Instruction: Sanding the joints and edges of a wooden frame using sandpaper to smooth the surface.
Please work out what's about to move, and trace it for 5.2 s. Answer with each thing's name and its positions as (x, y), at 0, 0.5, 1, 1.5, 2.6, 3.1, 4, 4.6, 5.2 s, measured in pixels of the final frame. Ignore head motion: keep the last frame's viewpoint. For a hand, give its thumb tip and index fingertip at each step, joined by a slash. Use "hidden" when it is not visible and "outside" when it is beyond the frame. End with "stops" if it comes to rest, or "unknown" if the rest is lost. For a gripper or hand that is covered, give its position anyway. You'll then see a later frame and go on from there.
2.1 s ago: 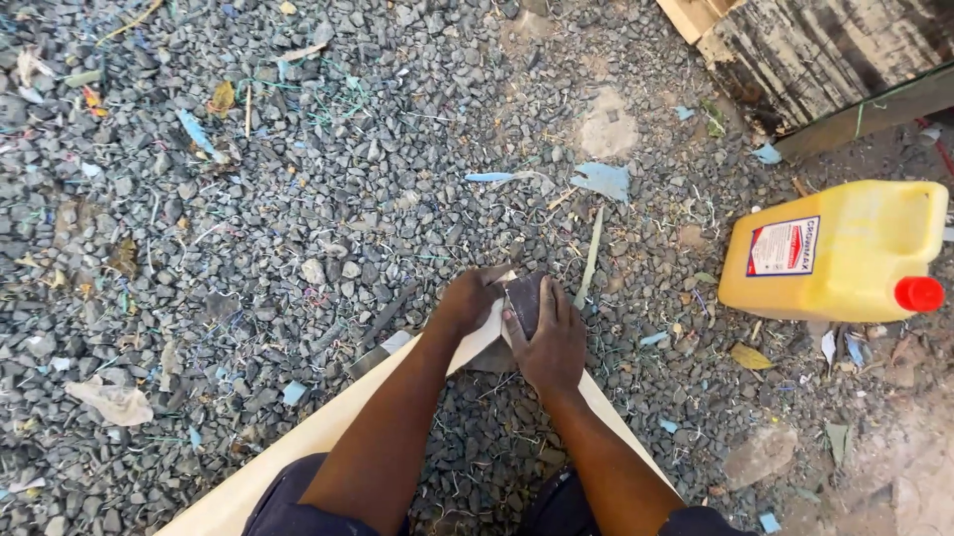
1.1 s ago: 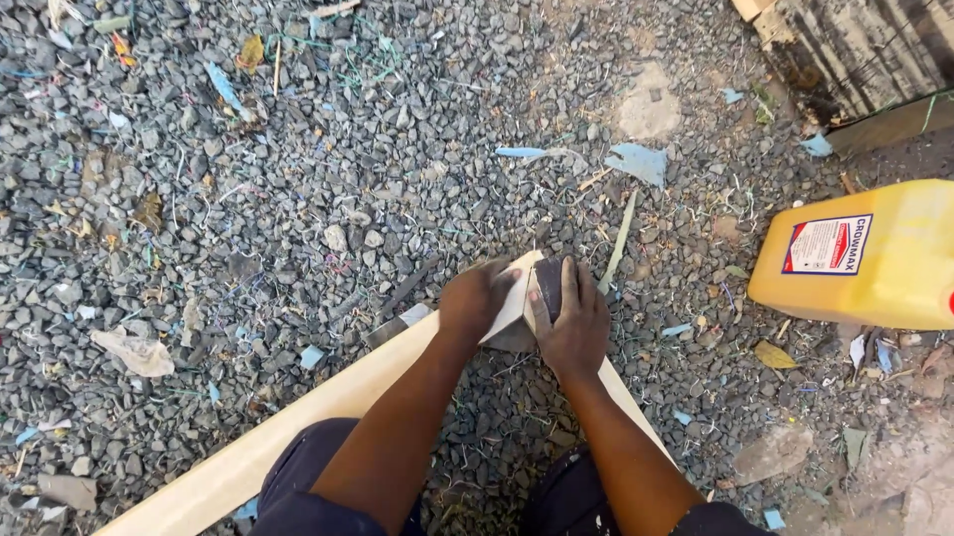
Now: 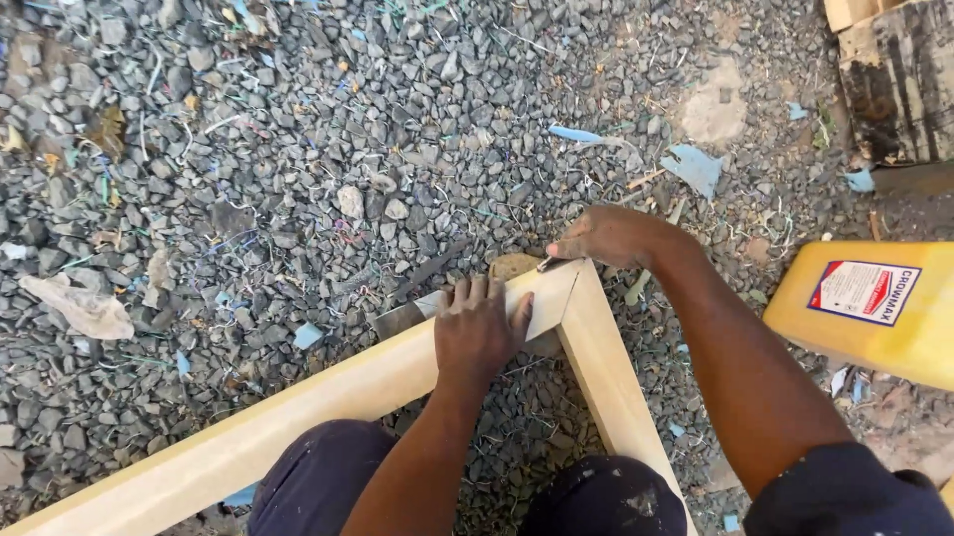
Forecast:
dark sandpaper block: (553, 264) (543, 261) (566, 256) (569, 261) (576, 266) (578, 263) hidden hidden hidden
left hand: (529, 299)/(494, 292) (527, 301)/(493, 291) (526, 305)/(489, 297) (528, 307)/(490, 295) (529, 300)/(495, 296) (522, 298)/(489, 290) (580, 281)/(539, 274) (570, 282)/(554, 261) (550, 302)/(542, 269)
right hand: (546, 250)/(562, 256) (537, 241)/(554, 240) (578, 252)/(552, 245) (587, 253)/(557, 257) (600, 261)/(560, 266) (600, 259)/(566, 259) (593, 330)/(590, 321) stops

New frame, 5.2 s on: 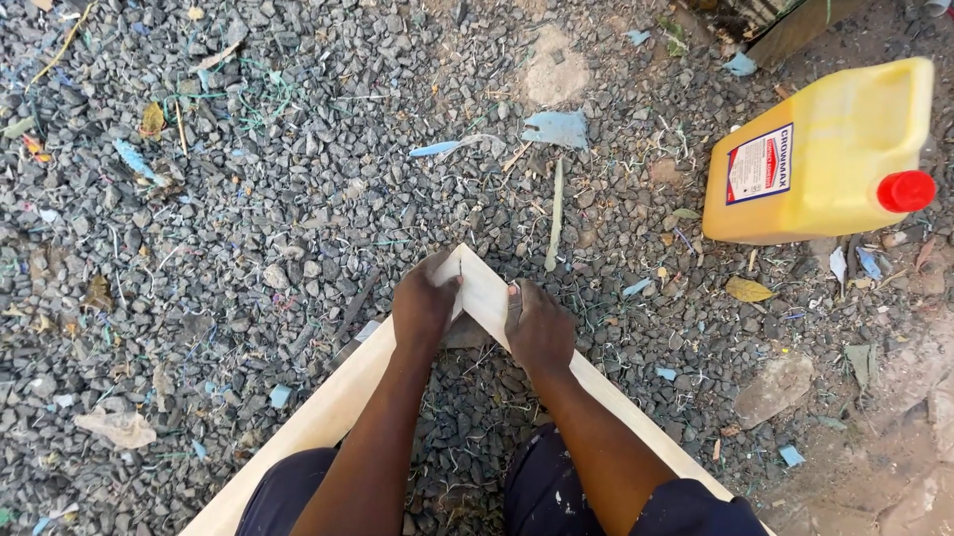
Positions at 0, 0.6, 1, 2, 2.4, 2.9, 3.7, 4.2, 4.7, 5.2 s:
dark sandpaper block: hidden hidden hidden (506, 299) (509, 300) (504, 302) (501, 292) (492, 254) (495, 277) (483, 274)
left hand: (456, 281)/(444, 257) (461, 252)/(466, 241) (462, 259)/(469, 241) (455, 268)/(458, 252) (459, 266)/(466, 244) (462, 270)/(473, 244) (449, 265)/(459, 249) (450, 267)/(457, 248) (444, 263)/(453, 247) (444, 255)/(450, 252)
right hand: (516, 289)/(523, 284) (517, 291)/(523, 288) (517, 291)/(524, 286) (497, 278)/(531, 246) (490, 298)/(531, 261) (484, 288)/(520, 266) (483, 277)/(522, 262) (468, 245)/(509, 220) (471, 268)/(510, 244) (518, 242)/(521, 245)

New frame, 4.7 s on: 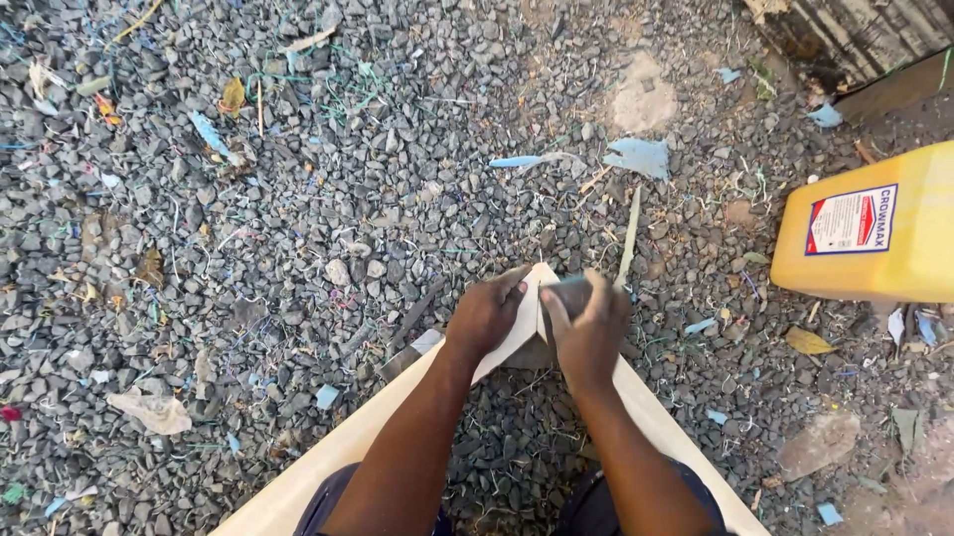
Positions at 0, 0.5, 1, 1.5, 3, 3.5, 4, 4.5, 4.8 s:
dark sandpaper block: (566, 304) (554, 299) (559, 282) (538, 274) (541, 267) (515, 283) (496, 301) (480, 320) (548, 265)
left hand: (519, 285)/(526, 267) (520, 276)/(523, 272) (547, 293)/(538, 280) (540, 304)/(543, 267) (526, 281)/(534, 272) (507, 294)/(508, 281) (502, 326)/(500, 303) (494, 344)/(491, 309) (558, 278)/(557, 258)
right hand: (544, 291)/(586, 271) (598, 272)/(597, 273) (602, 272)/(600, 271) (598, 266)/(598, 269) (595, 267)/(594, 267) (589, 264)/(588, 268) stops

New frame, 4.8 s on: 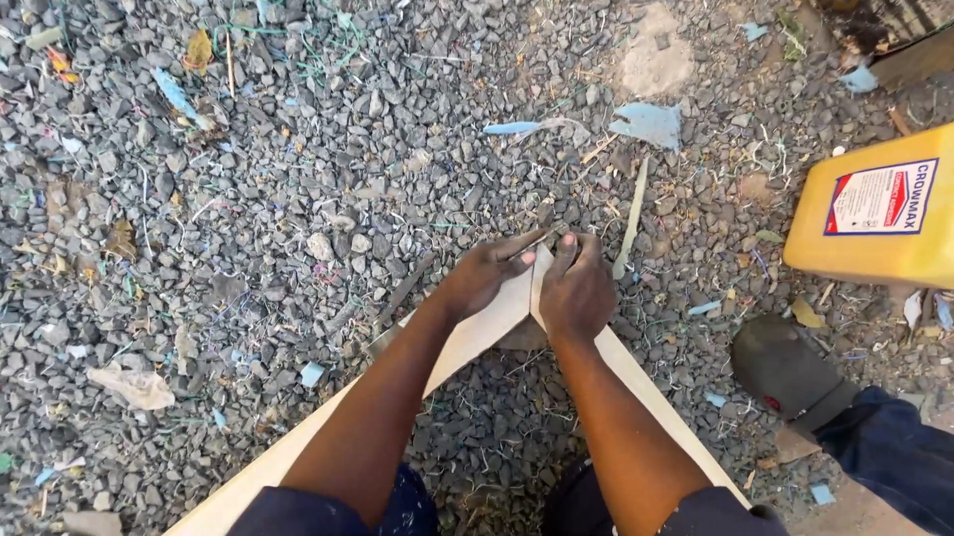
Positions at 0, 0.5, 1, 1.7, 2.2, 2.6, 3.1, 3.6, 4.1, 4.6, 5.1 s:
dark sandpaper block: (529, 243) (537, 237) (532, 239) (490, 272) (499, 266) (514, 247) (520, 232) (493, 248) (480, 282) (499, 289) (506, 242)
left hand: (538, 258)/(541, 235) (542, 253)/(547, 233) (524, 254)/(530, 239) (505, 280)/(504, 258) (512, 280)/(513, 257) (518, 263)/(522, 247) (515, 258)/(537, 244) (483, 255)/(492, 260) (492, 288)/(475, 267) (515, 283)/(471, 255) (532, 230)/(480, 216)

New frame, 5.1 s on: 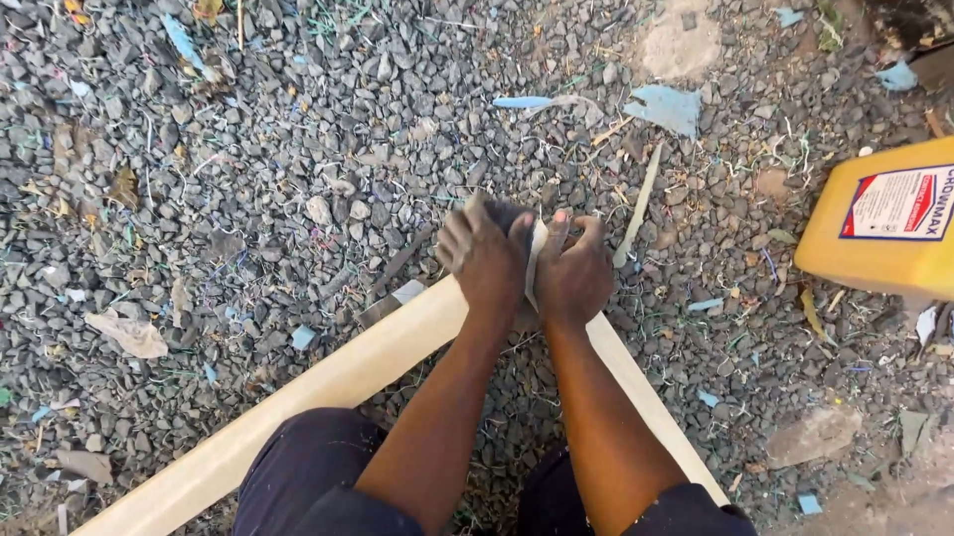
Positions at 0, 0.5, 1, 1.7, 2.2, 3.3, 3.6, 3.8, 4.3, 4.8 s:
dark sandpaper block: (504, 226) (502, 257) (504, 235) (501, 244) (500, 250) (470, 260) (427, 290) (452, 272) (472, 259) (479, 251)
left hand: (531, 216)/(480, 197) (528, 252)/(479, 240) (535, 226)/(484, 217) (529, 239)/(485, 231) (528, 245)/(480, 223) (486, 271)/(496, 246) (437, 307)/(447, 279) (465, 290)/(476, 260) (486, 284)/(493, 247) (493, 247)/(506, 230)

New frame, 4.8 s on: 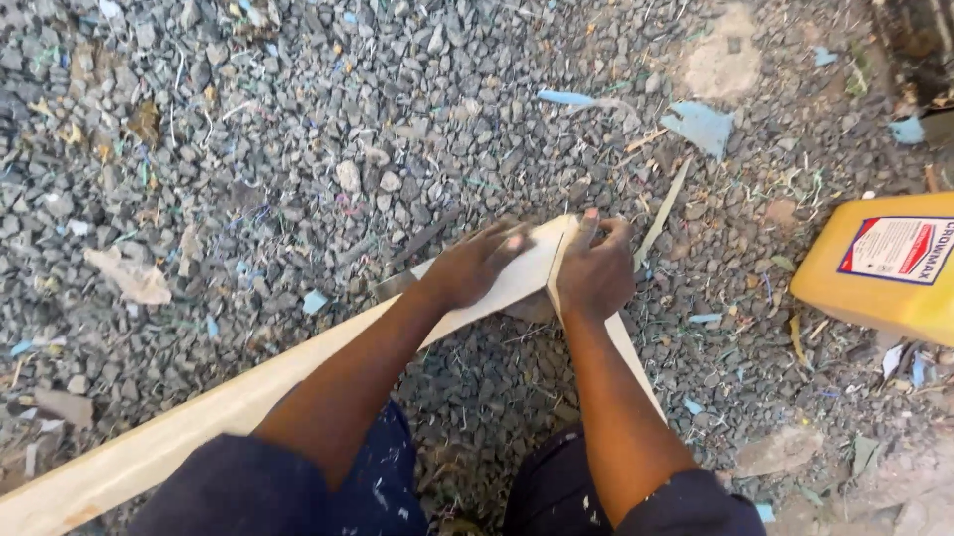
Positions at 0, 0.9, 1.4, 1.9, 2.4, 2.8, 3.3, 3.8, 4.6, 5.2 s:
dark sandpaper block: (504, 241) (471, 263) (480, 260) (460, 281) (413, 330) (557, 274) (505, 294) (417, 335) (419, 335) (517, 301)
left hand: (521, 238)/(530, 226) (490, 280)/(472, 230) (504, 271)/(481, 226) (492, 298)/(474, 254) (413, 303)/(376, 262) (345, 390)/(315, 308) (336, 373)/(311, 320) (339, 369)/(311, 320) (335, 368)/(308, 318) (340, 376)/(310, 317)
right hand: (595, 215)/(603, 229) (592, 207)/(604, 219) (595, 208)/(608, 223) (606, 204)/(622, 217) (416, 347)/(413, 310) (560, 302)/(547, 263) (515, 322)/(499, 281) (428, 359)/(399, 330) (432, 362)/(406, 323) (480, 313)/(485, 278)

